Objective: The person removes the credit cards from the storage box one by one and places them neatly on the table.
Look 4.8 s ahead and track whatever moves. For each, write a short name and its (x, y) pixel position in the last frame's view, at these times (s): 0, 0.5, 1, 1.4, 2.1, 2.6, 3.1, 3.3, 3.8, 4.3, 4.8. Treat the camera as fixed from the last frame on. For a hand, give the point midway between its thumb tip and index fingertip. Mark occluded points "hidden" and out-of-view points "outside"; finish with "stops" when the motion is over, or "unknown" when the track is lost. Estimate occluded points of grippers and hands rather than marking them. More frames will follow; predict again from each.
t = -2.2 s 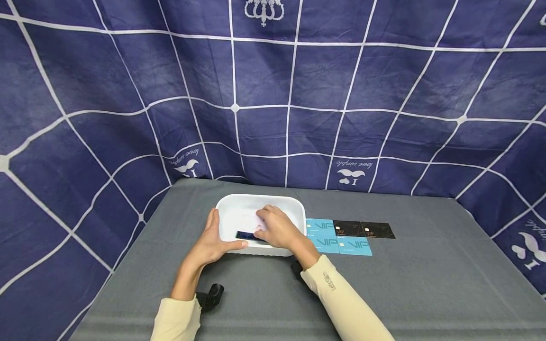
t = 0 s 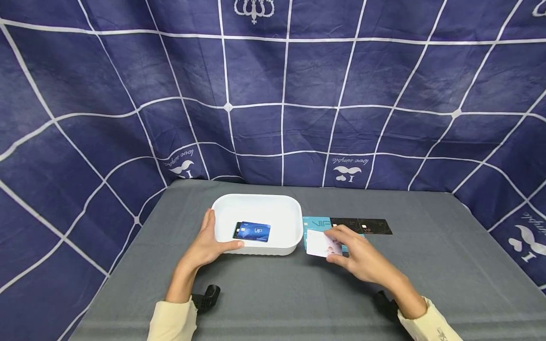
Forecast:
pale pink floral card: (323, 243) (354, 248) (378, 254) (388, 249) (383, 245) stops
right hand: (324, 250) (356, 253) (380, 258) (391, 254) (387, 248) (385, 245) (386, 244) (387, 241) (386, 235) (386, 241) (387, 241)

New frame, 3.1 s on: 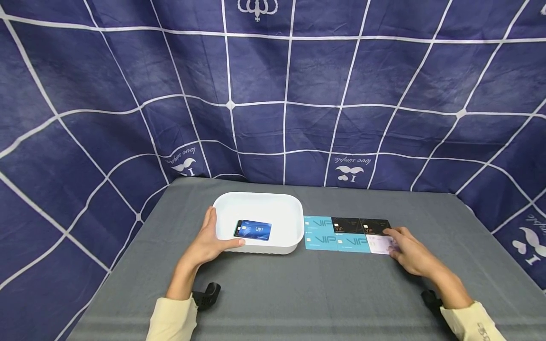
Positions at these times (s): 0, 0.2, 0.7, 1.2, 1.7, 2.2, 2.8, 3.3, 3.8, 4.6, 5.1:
right hand: (387, 244) (388, 242) (387, 236) (388, 242) (389, 241) (386, 239) (362, 223) (313, 218) (266, 225) (247, 222) (246, 232)

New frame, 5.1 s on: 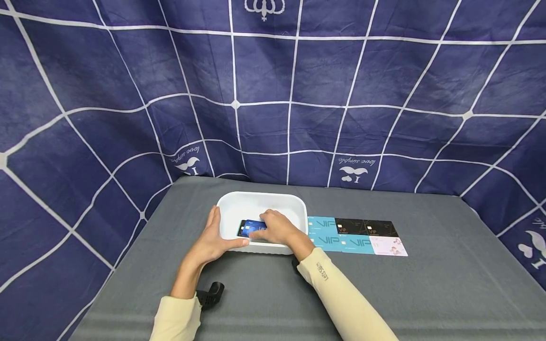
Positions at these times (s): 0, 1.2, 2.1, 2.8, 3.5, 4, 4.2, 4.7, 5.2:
dark blue VIP card: (256, 228) (255, 229) (254, 228) (253, 227) (256, 219) (267, 224) (274, 226) (292, 232) (316, 243)
right hand: (250, 232) (254, 236) (252, 231) (251, 230) (252, 222) (263, 228) (269, 230) (288, 236) (312, 248)

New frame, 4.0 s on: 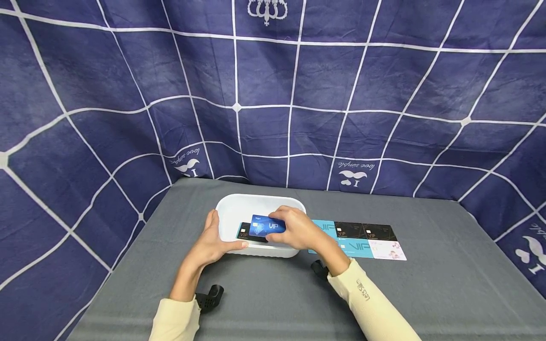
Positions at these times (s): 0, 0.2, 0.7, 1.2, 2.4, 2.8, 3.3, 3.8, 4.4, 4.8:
dark blue VIP card: (267, 226) (274, 229) (293, 235) (317, 247) (324, 265) stops
right hand: (263, 231) (270, 233) (288, 238) (312, 251) (320, 268) (321, 271) (322, 268) (322, 269) (324, 259) (325, 255)

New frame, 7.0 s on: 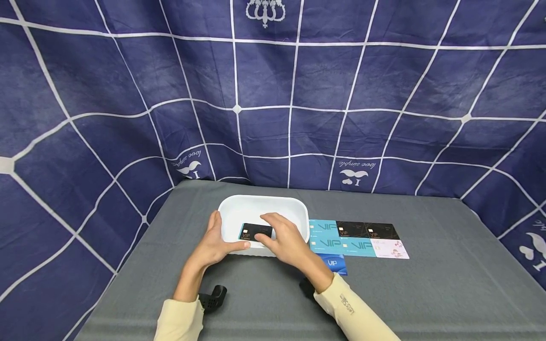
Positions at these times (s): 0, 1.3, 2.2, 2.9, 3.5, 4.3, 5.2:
black VIP card: (257, 232) (255, 231) (253, 231) (253, 231) (253, 231) (252, 227) (250, 222)

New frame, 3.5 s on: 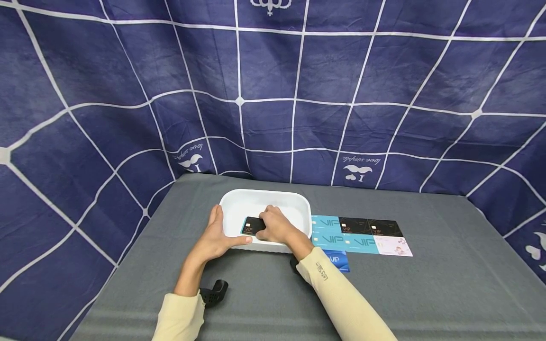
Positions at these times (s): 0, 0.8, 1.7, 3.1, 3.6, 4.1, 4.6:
black VIP card: (255, 226) (254, 223) (252, 218) (280, 226) (313, 238) (342, 251) (361, 257)
right hand: (254, 232) (252, 224) (247, 220) (274, 229) (307, 240) (338, 255) (356, 260)

